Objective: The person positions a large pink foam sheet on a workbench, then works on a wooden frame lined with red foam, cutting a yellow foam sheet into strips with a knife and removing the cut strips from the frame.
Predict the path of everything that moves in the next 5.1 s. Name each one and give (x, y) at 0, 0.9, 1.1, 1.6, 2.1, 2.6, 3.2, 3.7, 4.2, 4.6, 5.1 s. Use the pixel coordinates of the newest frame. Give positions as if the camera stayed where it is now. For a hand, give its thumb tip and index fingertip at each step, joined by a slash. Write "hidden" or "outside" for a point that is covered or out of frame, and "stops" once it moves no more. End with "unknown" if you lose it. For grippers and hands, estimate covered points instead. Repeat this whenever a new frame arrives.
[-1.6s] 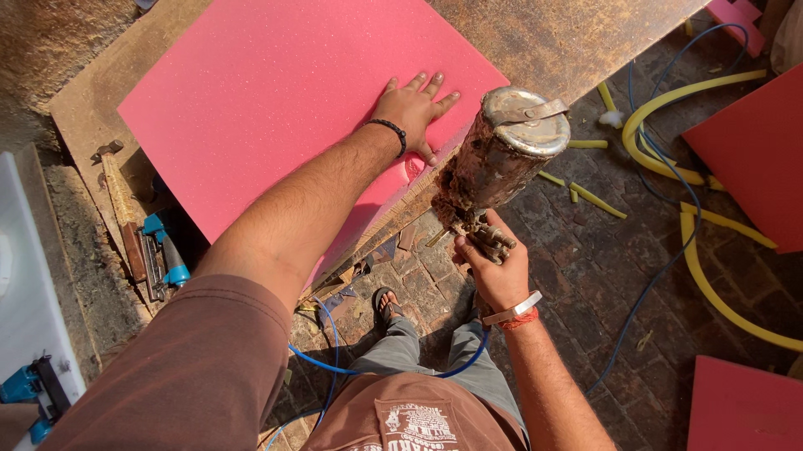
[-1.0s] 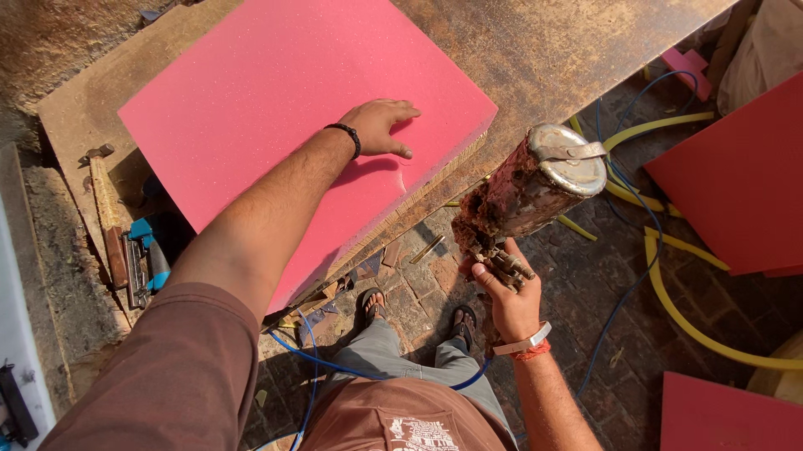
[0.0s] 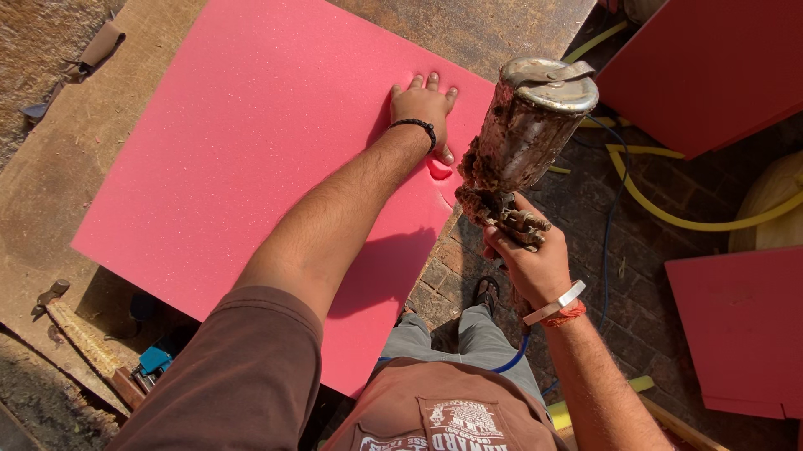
metal glue spray gun: (521, 144) (581, 157) (609, 162) (629, 94) (487, 116) (288, 261) outside outside outside outside (23, 421)
wooden frame topped with pink foam: (279, 175) (283, 173) (285, 169) (266, 145) stops
left hand: (451, 169)/(453, 85) (456, 148)/(452, 88) (441, 179)/(445, 89) (382, 139)/(353, 110) (360, 280)/(314, 263) (290, 368)/(257, 367) outside outside/(187, 443) outside outside outside
right hand: (489, 230)/(501, 190) (525, 243)/(538, 203) (540, 247)/(554, 204) (556, 192)/(553, 154) (469, 197)/(452, 164) (353, 290)/(332, 264) (189, 432)/(180, 381) (114, 394)/(118, 349) (112, 411)/(98, 374) (112, 401)/(101, 367) (121, 395)/(119, 365)

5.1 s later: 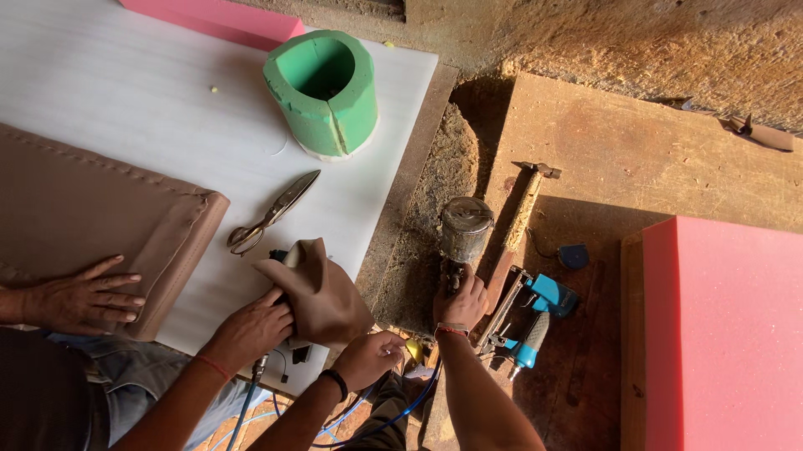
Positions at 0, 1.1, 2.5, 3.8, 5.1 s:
metal glue spray gun: (463, 241) (488, 259) stops
wooden frame topped with pink foam: (728, 338) (728, 338) (728, 338) (794, 366) outside
left hand: (401, 356)/(402, 345) (445, 342)/(450, 328) outside outside outside
right hand: (444, 269)/(470, 259) (480, 357)/(488, 341) outside outside outside

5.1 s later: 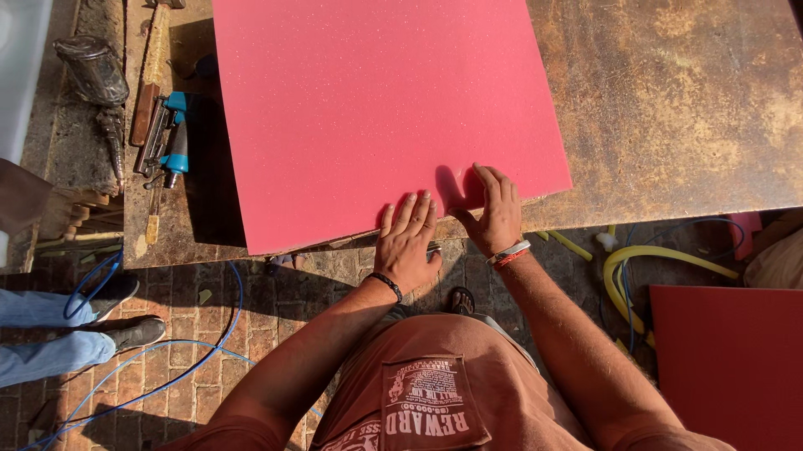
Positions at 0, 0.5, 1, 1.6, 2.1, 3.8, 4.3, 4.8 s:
wooden frame topped with pink foam: (386, 106) (380, 90) (372, 70) (387, 79) (362, 137) (292, 192) (290, 365) outside
left hand: (435, 256)/(428, 201) (423, 237)/(389, 186) (326, 225)/(282, 198) (306, 220)/(264, 192) (240, 226)/(200, 208) (338, 375)/(340, 372) outside outside
right hand: (451, 211)/(480, 163) (458, 202)/(470, 155) (462, 190)/(453, 171) (527, 171)/(551, 163) (528, 229)/(540, 199) (389, 84)/(388, 78) (190, 255)/(193, 246) outside

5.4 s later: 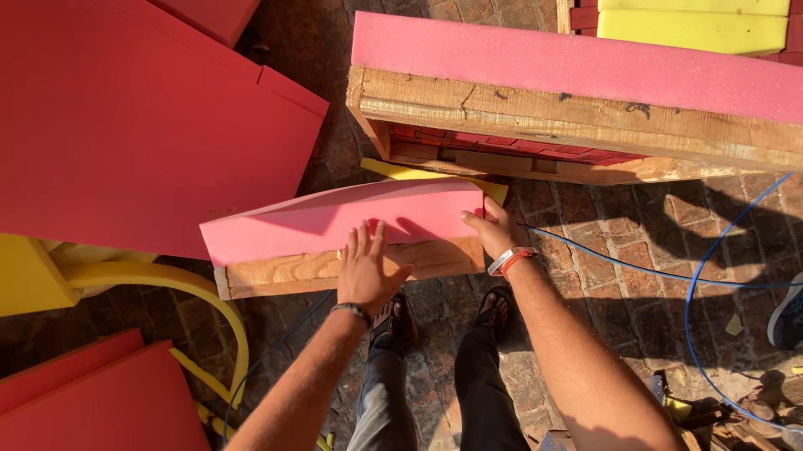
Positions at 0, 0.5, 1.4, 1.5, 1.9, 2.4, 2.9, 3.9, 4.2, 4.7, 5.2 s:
wooden frame topped with pink foam: (345, 238) (328, 191) (347, 242) (348, 244) (361, 253) (315, 242) (303, 241) (358, 243) (382, 250) (465, 214) (465, 214)
left hand: (401, 266)/(366, 217) (410, 221)/(373, 164) (370, 242)/(359, 205) (370, 252)/(361, 211) (377, 269)/(377, 239) (317, 244)/(321, 225) (301, 237)/(308, 217) (383, 274)/(367, 228) (479, 259)/(474, 229) (754, 232)/(752, 214) outside
right hand: (462, 213)/(475, 195) (506, 233)/(501, 221) (464, 246)/(476, 250) (468, 244)/(462, 243) (476, 282)/(473, 273) (415, 295)/(424, 276) (399, 295)/(401, 293) (480, 297)/(489, 284) (603, 325)/(592, 314) (753, 320)/(738, 306) (801, 226)/(779, 221)

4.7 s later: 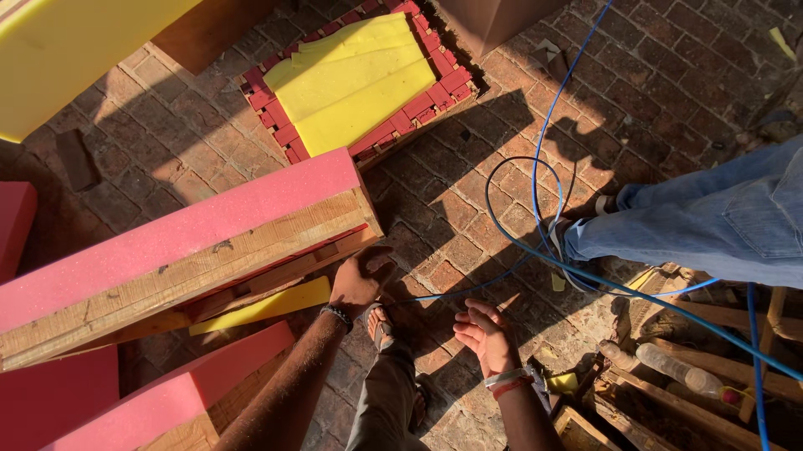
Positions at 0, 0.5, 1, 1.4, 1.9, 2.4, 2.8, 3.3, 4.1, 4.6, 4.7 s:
red-webbed wooden frame with yellow foam: (355, 85) (355, 85) (355, 85) (355, 85) (353, 92) (354, 95) (357, 99) (363, 74) (356, 6) outside outside
left hand: (389, 266)/(389, 248) (391, 156)/(388, 146) (390, 101)/(385, 101) (401, 136)/(397, 141) (399, 150)/(398, 153) (407, 151)/(409, 154) (398, 159)/(399, 164) (325, 152)/(342, 174) (280, 42)/(293, 60) outside outside
right hand: (475, 312)/(468, 303) (471, 216)/(466, 216) (448, 132)/(447, 135) (430, 140)/(432, 140) (390, 146)/(400, 141) (398, 135)/(407, 131) (392, 145)/(402, 147) (410, 110)/(427, 112) outside/(417, 14) outside outside

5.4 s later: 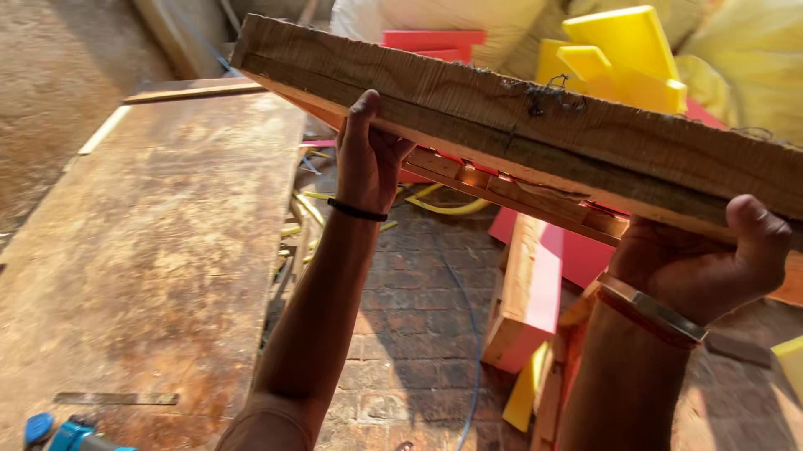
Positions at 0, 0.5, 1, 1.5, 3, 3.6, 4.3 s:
red-webbed wooden frame with yellow foam: (527, 144) (195, 161) (150, 195) (145, 192) (162, 205) (164, 204) (150, 206)
long flat metal blade: (115, 398) (115, 398) (115, 398) (115, 398) hidden (84, 389) (156, 293)
left hand: (364, 102)/(379, 101) (174, 264)/(176, 260) (268, 256)/(269, 260) (208, 324)/(208, 326) (152, 370)/(124, 391) (131, 373)/(125, 382) (217, 268)/(215, 276)
right hand: (746, 213)/(743, 170) (292, 131)/(277, 138) (249, 173)/(258, 173) (200, 259)/(186, 259) (231, 247)/(232, 249) (232, 223)/(229, 230) (228, 260)/(228, 267)

